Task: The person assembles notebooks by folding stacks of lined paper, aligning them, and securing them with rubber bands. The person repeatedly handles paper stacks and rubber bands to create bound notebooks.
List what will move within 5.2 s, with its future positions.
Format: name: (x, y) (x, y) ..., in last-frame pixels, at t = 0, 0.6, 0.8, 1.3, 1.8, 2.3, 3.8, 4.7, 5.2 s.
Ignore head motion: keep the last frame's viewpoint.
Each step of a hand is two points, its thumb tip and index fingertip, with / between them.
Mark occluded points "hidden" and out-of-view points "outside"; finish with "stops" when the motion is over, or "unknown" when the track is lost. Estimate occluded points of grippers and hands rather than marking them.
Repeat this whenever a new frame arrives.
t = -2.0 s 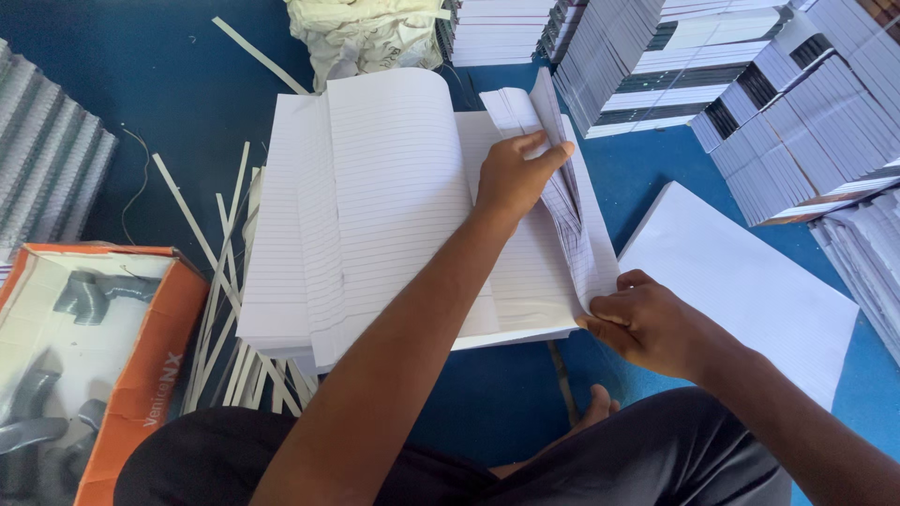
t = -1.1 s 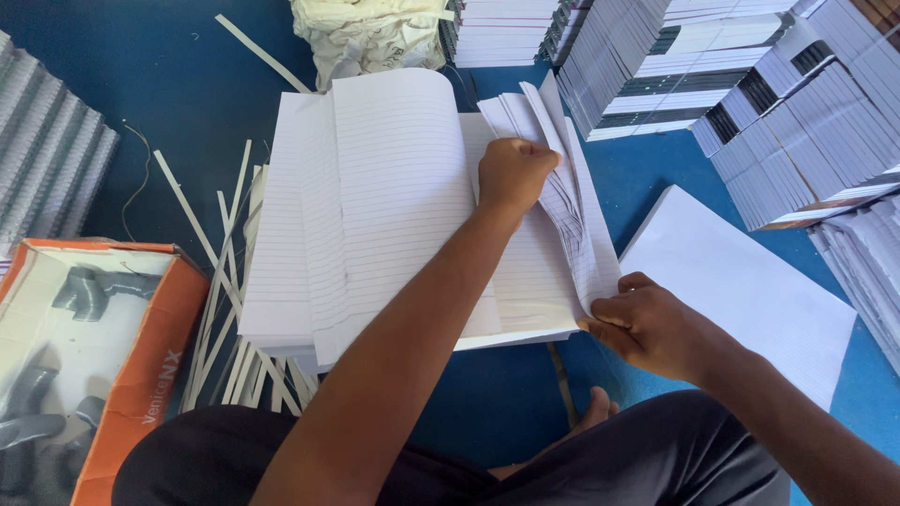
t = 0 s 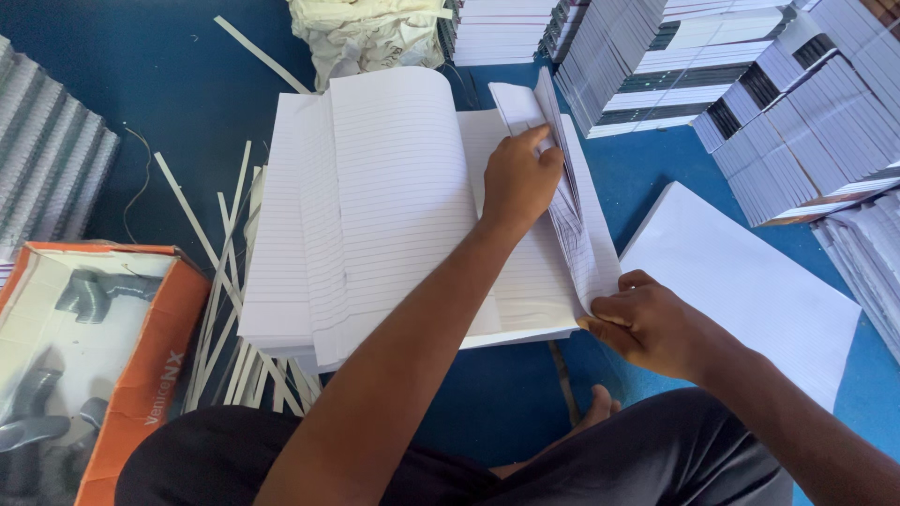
left hand: (553, 148)/(548, 124) (563, 141)/(544, 127) (565, 143)/(545, 128) (554, 159)/(536, 102) (571, 143)/(542, 133) (568, 150)/(542, 130) (543, 161)/(514, 109) (566, 150)/(553, 135) (582, 154)/(560, 132)

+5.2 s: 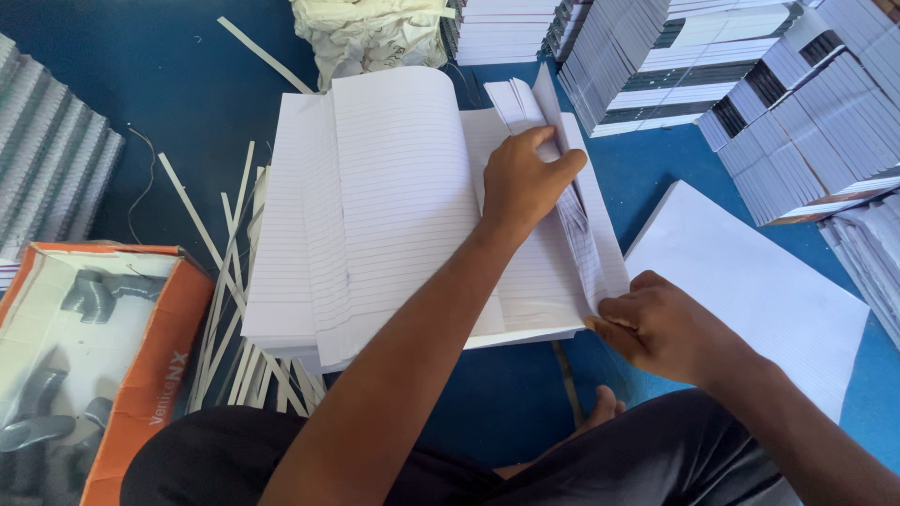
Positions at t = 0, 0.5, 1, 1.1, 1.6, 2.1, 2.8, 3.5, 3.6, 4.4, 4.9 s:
left hand: (580, 155)/(558, 133) (547, 157)/(526, 103) (543, 144)/(529, 115) (544, 145)/(529, 117) (546, 144)/(531, 117) (554, 151)/(535, 122) (581, 144)/(527, 98) (414, 171)/(389, 117) (396, 185)/(327, 140) (372, 133)/(318, 124) (349, 138)/(392, 153)
right hand: (592, 330)/(601, 329) (596, 318)/(626, 336) (594, 354)/(642, 295) (588, 355)/(638, 292) (631, 252)/(633, 243) (611, 247)/(608, 255) (603, 249)/(611, 221) (602, 262)/(586, 260) (604, 263)/(588, 262) (653, 215)/(604, 248) (666, 210)/(617, 244)

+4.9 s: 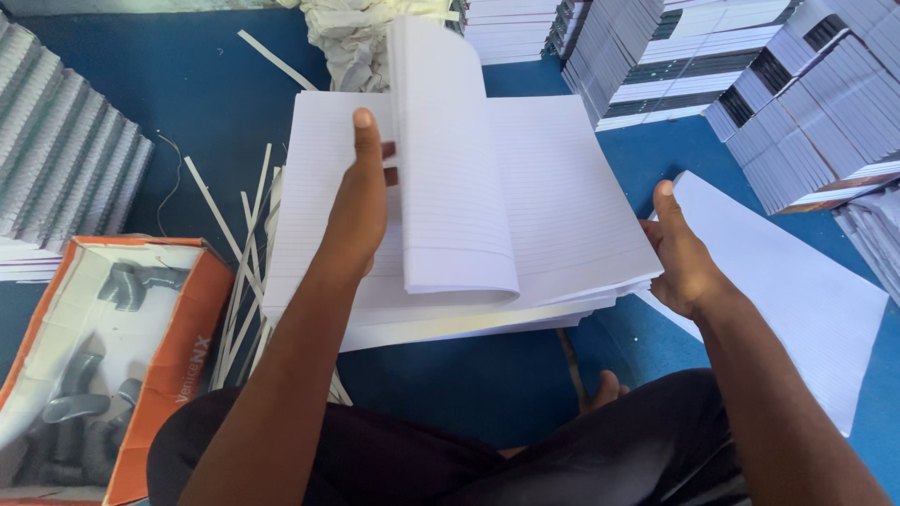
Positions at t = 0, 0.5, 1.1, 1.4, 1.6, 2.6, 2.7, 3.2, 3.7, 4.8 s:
left hand: (362, 122)/(403, 142) (461, 198)/(439, 196) (584, 319)/(588, 259) (580, 306)/(586, 261) (582, 302)/(584, 262) (589, 302)/(584, 264) (592, 298)/(587, 260) (566, 281)/(601, 294) (376, 276)/(386, 274) (298, 220)/(301, 238)
right hand: (669, 189)/(624, 229) (660, 191)/(627, 227) (650, 203)/(615, 221) (663, 203)/(624, 207) (674, 199)/(624, 211) (659, 204)/(619, 217) (635, 208)/(608, 225) (609, 218)/(604, 205) (616, 207)/(607, 209) (601, 214)/(607, 222)

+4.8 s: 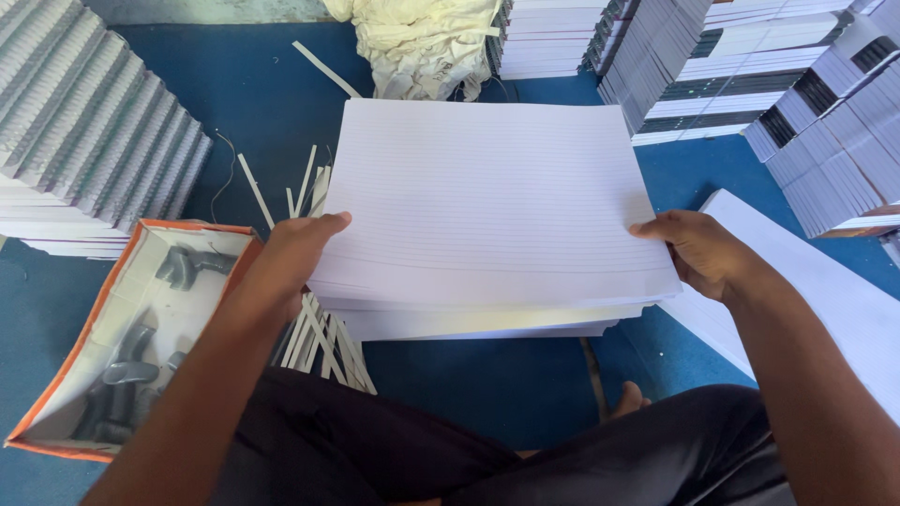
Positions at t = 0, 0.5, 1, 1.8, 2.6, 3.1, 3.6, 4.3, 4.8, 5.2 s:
batch of lined paper sheets: (489, 197) (495, 198) (496, 207) (496, 215) stops
long white paper strip: hidden hidden hidden hidden (312, 287) (254, 131) (365, 52) (729, 158) outside (887, 258)
left hand: (343, 218)/(342, 236) (354, 220)/(345, 217) (355, 211)/(342, 204) (294, 244)/(299, 254) (316, 280)/(315, 291) (257, 189)/(262, 195) (347, 98)/(359, 109) (680, 175)/(657, 187) (740, 190)/(728, 195) (747, 195)/(753, 193)
right hand: (633, 224)/(639, 234) (640, 230)/(640, 235) (636, 258)/(654, 261) (602, 244)/(629, 202) (501, 251)/(511, 235) (501, 252)/(511, 242) (524, 216)/(516, 222) (838, 129)/(791, 142) outside outside

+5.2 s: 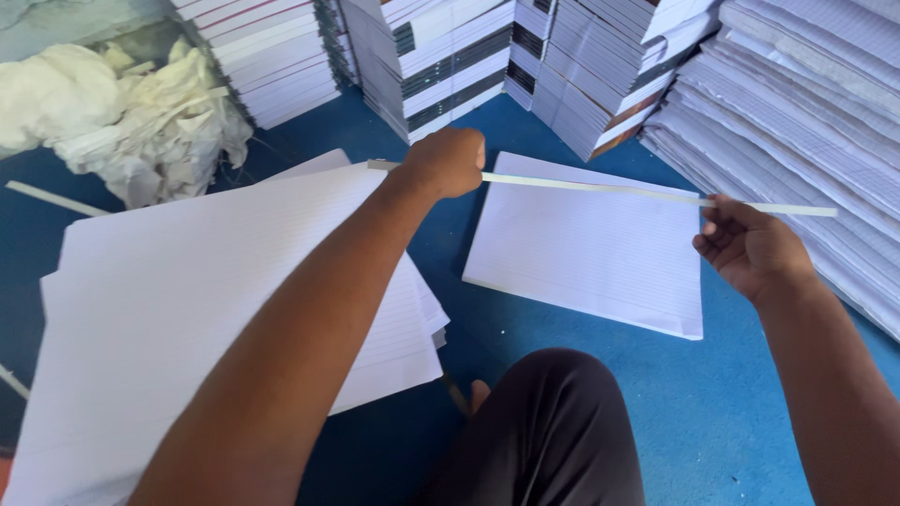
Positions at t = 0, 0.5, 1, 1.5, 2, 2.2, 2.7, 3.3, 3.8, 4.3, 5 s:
long white paper strip: (591, 187) (594, 204) (582, 217) (584, 218) (583, 220) (584, 219) (585, 217) (589, 224) (592, 216) (579, 214) (579, 214)
left hand: (468, 174)/(475, 169) (485, 186)/(490, 188) (483, 199)/(486, 205) (488, 201)/(490, 203) (487, 189)/(488, 183) (485, 190)/(486, 183) (483, 194)/(480, 196) (487, 195)/(482, 196) (492, 194)/(486, 179) (490, 178)/(483, 179) (478, 125)/(477, 123)
right hand: (722, 198)/(715, 202) (719, 228)/(714, 232) (691, 243)/(699, 246) (692, 244)/(697, 253) (691, 250)/(697, 257) (691, 251)/(699, 257) (691, 253)/(733, 254) (690, 254)/(701, 264) (689, 255)/(708, 253) (694, 241)/(720, 241) (629, 186)/(655, 175)

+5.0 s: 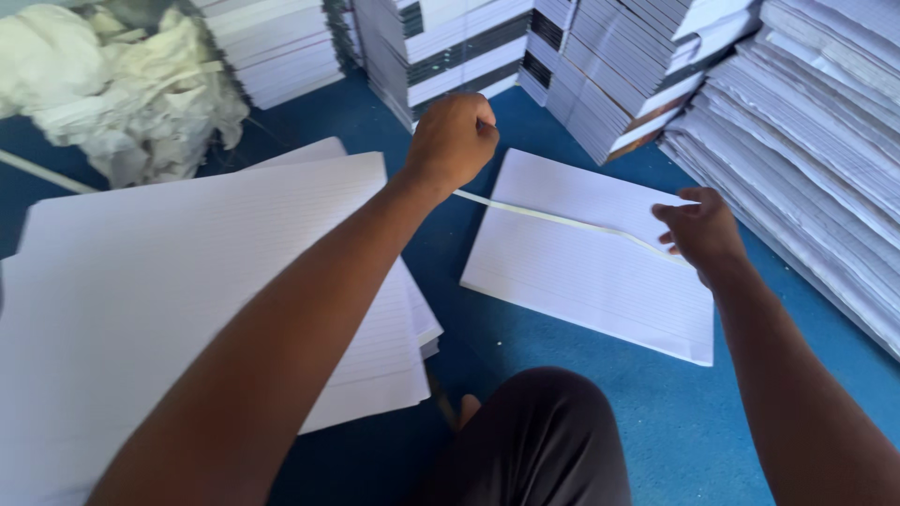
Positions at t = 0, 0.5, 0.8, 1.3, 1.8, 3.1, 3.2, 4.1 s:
batch of lined paper sheets: (204, 309) (204, 309) (231, 290) (240, 277) (244, 268) (273, 273) (272, 275) (287, 266)
left hand: (486, 130)/(484, 128) (288, 192)/(301, 189) (225, 275)/(247, 263) (290, 431)/(388, 410) (25, 480)/(121, 416) (3, 405)/(15, 404) outside outside/(39, 293)
right hand: (654, 207)/(683, 195) (440, 273)/(466, 294) (381, 338)/(420, 344) (369, 323)/(375, 332) (356, 306)/(365, 311) (338, 271)/(375, 284) (341, 269)/(372, 280) (311, 213)/(356, 219)

